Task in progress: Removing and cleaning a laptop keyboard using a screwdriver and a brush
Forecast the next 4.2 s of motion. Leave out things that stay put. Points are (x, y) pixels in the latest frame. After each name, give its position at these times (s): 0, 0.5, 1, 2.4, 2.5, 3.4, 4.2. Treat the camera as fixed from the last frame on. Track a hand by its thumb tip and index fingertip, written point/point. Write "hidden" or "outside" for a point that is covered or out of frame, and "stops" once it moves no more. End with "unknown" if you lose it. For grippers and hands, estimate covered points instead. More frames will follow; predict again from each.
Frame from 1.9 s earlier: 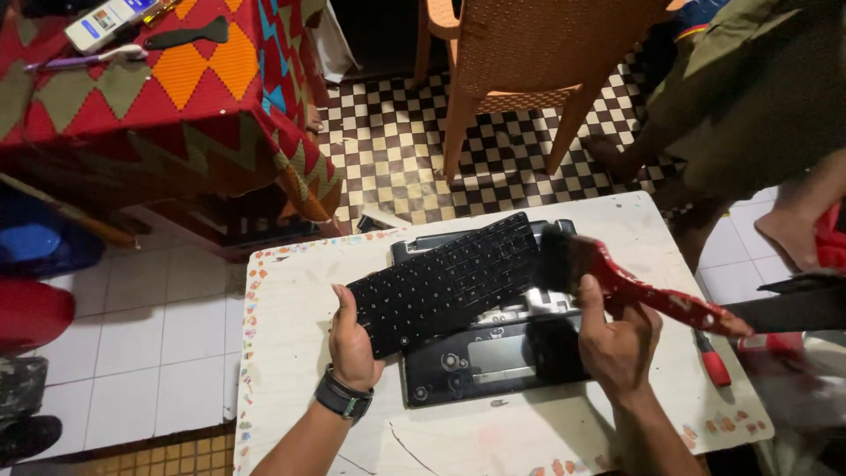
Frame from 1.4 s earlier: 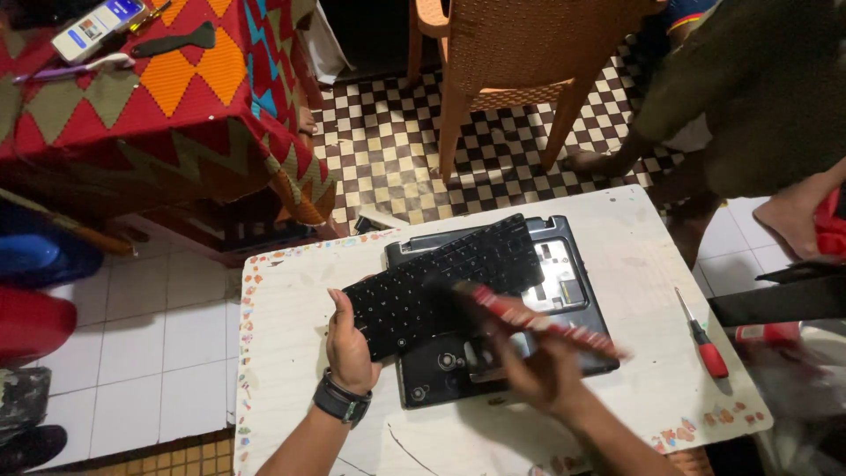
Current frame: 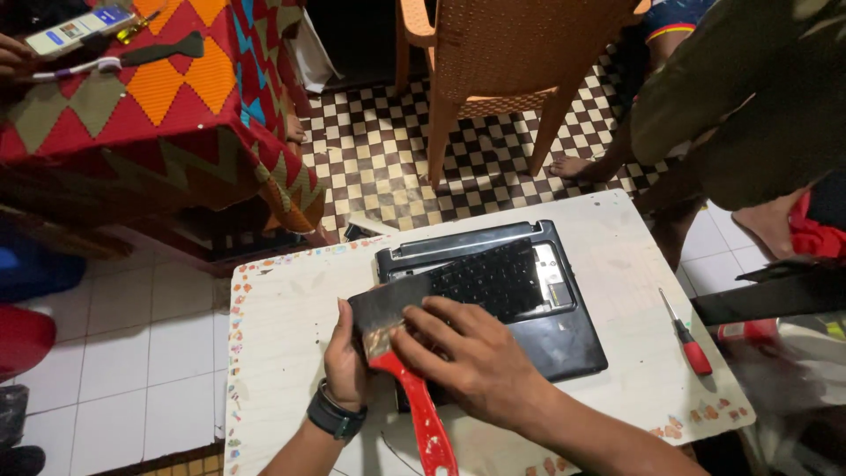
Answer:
black laptop keyboard: (447, 291) (447, 299) (448, 301) (431, 297) (432, 296) (436, 287) (421, 289)
red-handled paintbrush: (408, 373) (403, 394) (428, 352) (518, 305) (490, 324) (602, 273) (544, 302)
left hand: (342, 301)/(388, 288) (346, 301)/(409, 324) (347, 297)/(404, 282) (324, 300)/(348, 286) (324, 303)/(336, 300) (314, 301)/(334, 288) (314, 298)/(357, 275)
right hand: (413, 361)/(399, 334) (408, 385)/(385, 363) (419, 344)/(412, 303) (497, 328)/(491, 308) (469, 351)/(458, 343) (572, 268)/(573, 273) (533, 299)/(522, 289)

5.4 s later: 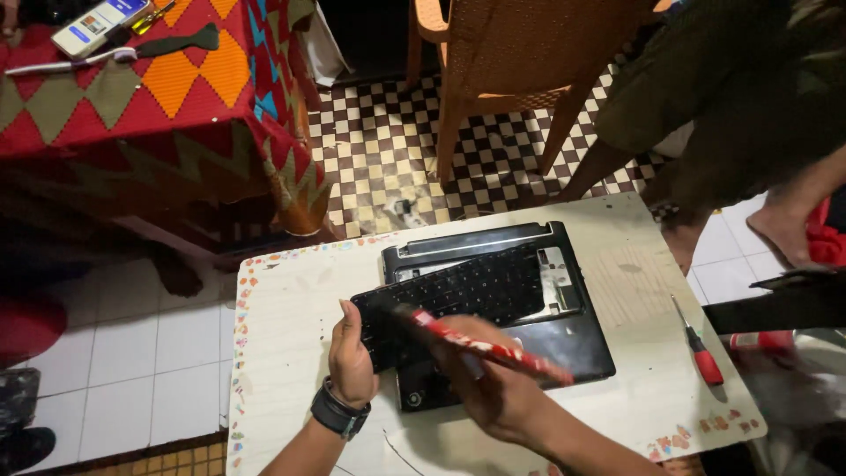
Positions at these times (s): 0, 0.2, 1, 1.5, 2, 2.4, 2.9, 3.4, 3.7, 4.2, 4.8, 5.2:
black laptop keyboard: (449, 304) (452, 306) (442, 300) (455, 280) (436, 273) (432, 270) (445, 269) (461, 282) (489, 285) (485, 289) (519, 315) (496, 287)
red-handled paintbrush: (468, 342) (506, 301) (545, 299) (529, 319) (554, 308) (572, 295) (574, 283) (599, 264) (543, 298) (632, 259) (629, 245) (619, 253)
left hand: (344, 310)/(373, 311) (343, 308)/(358, 301) (334, 295)/(383, 298) (381, 280)/(392, 277) (364, 274)/(373, 270) (358, 282)/(367, 264) (373, 288)/(383, 264) (365, 288)/(394, 280) (390, 287)/(405, 307) (426, 335)/(431, 314) (449, 390)/(455, 349) (407, 320)/(403, 289)
right hand: (450, 355)/(432, 339) (468, 319)/(459, 328) (516, 320)/(503, 316) (492, 333)/(484, 321) (525, 310)/(518, 302) (541, 307)/(540, 287) (537, 287)/(535, 289) (559, 262)/(563, 276) (504, 325)/(500, 314) (630, 263)/(642, 262) (592, 271)/(579, 265) (581, 265)/(574, 251)

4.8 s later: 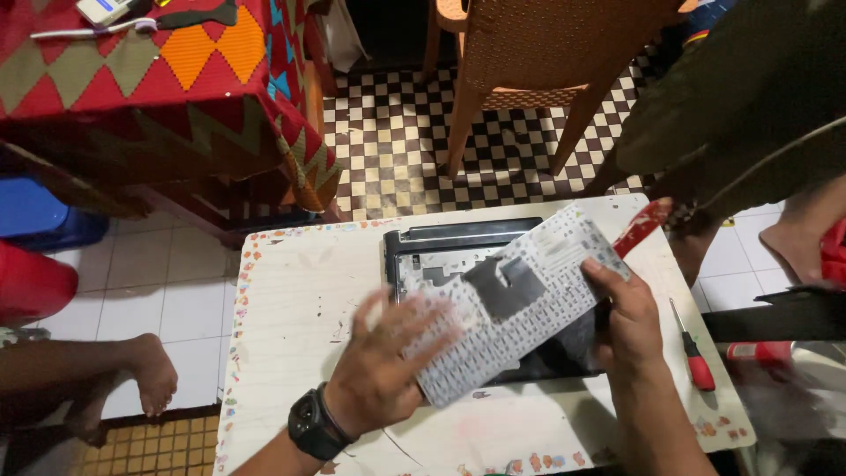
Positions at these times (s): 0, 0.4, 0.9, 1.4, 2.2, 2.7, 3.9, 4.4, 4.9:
black laptop keyboard: (512, 303) (490, 274) (483, 250) (480, 247) (476, 261) stops
red-handled paintbrush: (627, 242) (616, 248) (520, 313) (519, 319) (597, 258) (581, 270) (590, 272) (590, 276) (569, 276)
left hand: (436, 370)/(444, 329) (400, 300)/(399, 271) (419, 298)/(419, 271) (427, 292)/(428, 265) (411, 293)/(416, 264) (408, 294)/(415, 267) (407, 293)/(414, 266) (399, 291)/(405, 262) (406, 293)/(414, 266)
right hand: (587, 265)/(576, 259) (577, 257)/(572, 244) (498, 330)/(481, 320) (498, 336)/(483, 328) (569, 263)/(560, 240) (558, 270)/(561, 239) (574, 267)/(570, 253) (579, 274)/(568, 268) (561, 272)/(555, 262)

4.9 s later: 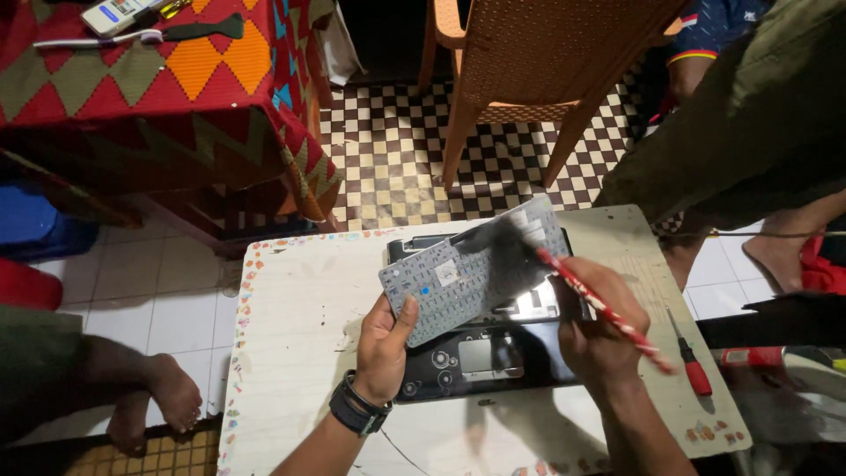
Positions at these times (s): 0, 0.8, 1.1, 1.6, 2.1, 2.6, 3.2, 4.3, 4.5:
red-handled paintbrush: (572, 283) (565, 290) (507, 343) (523, 324) (618, 235) (606, 260) (603, 272) (508, 327) (495, 315)
left hand: (412, 301)/(419, 274) (409, 299)/(414, 272) (409, 299)/(413, 275) (395, 297)/(405, 298) (399, 298)/(411, 278) (399, 293)/(410, 267) (391, 293)/(407, 272) (397, 292)/(414, 278) (400, 295)/(416, 275)
right hand: (565, 280)/(558, 270) (554, 291)/(551, 281) (494, 343)/(488, 317) (503, 337)/(498, 332) (588, 230)/(588, 231) (570, 251)/(578, 264) (567, 265)/(568, 272) (487, 328)/(475, 338) (478, 315)/(470, 321)

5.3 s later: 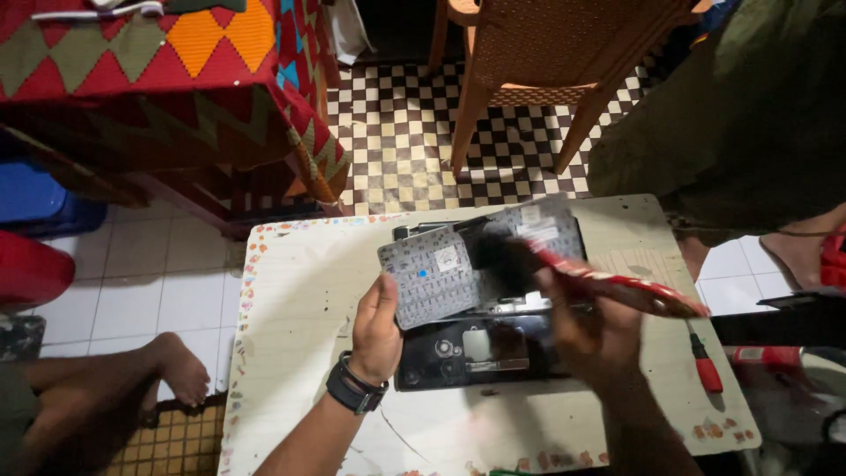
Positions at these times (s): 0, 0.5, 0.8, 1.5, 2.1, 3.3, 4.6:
black laptop keyboard: (480, 260) (477, 259) (480, 249) (476, 258) (503, 286) (503, 302) (462, 309)
red-handled paintbrush: (579, 276) (541, 326) (509, 365) (653, 225) (668, 222) (632, 262) (591, 305)
left hand: (388, 279)/(410, 271) (428, 311)/(428, 282) (433, 318)/(436, 283) (408, 310)/(438, 287) (435, 334)/(448, 314) (434, 331)/(436, 317) (422, 292)/(425, 265)
right hand: (541, 287)/(551, 276) (519, 327)/(495, 310) (469, 367)/(460, 365) (617, 218)/(619, 226) (645, 215)/(645, 208) (598, 262)/(586, 252) (550, 307)/(533, 292)

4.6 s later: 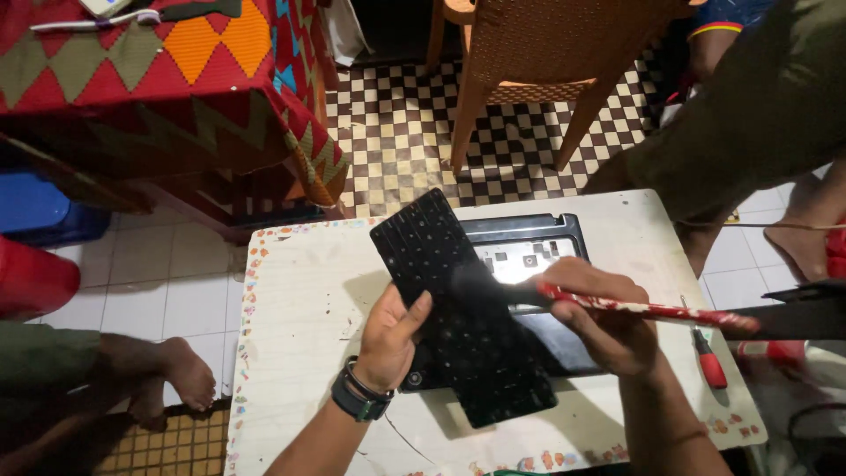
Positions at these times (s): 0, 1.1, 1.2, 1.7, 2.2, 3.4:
black laptop keyboard: (463, 308) (469, 378) (463, 369) (444, 357) (438, 281) (437, 282)
red-handled paintbrush: (590, 301) (590, 239) (609, 249) (623, 257) (603, 255) (580, 292)
left hand: (422, 293)/(425, 266) (457, 341)/(479, 308) (448, 330)/(464, 296) (438, 312)/(456, 282) (406, 283)/(408, 257) (345, 282)/(363, 252)
right hand: (549, 305)/(532, 290) (581, 225)/(558, 224) (608, 238)/(577, 233) (630, 243)/(595, 230) (580, 248)/(568, 217) (546, 301)/(523, 263)

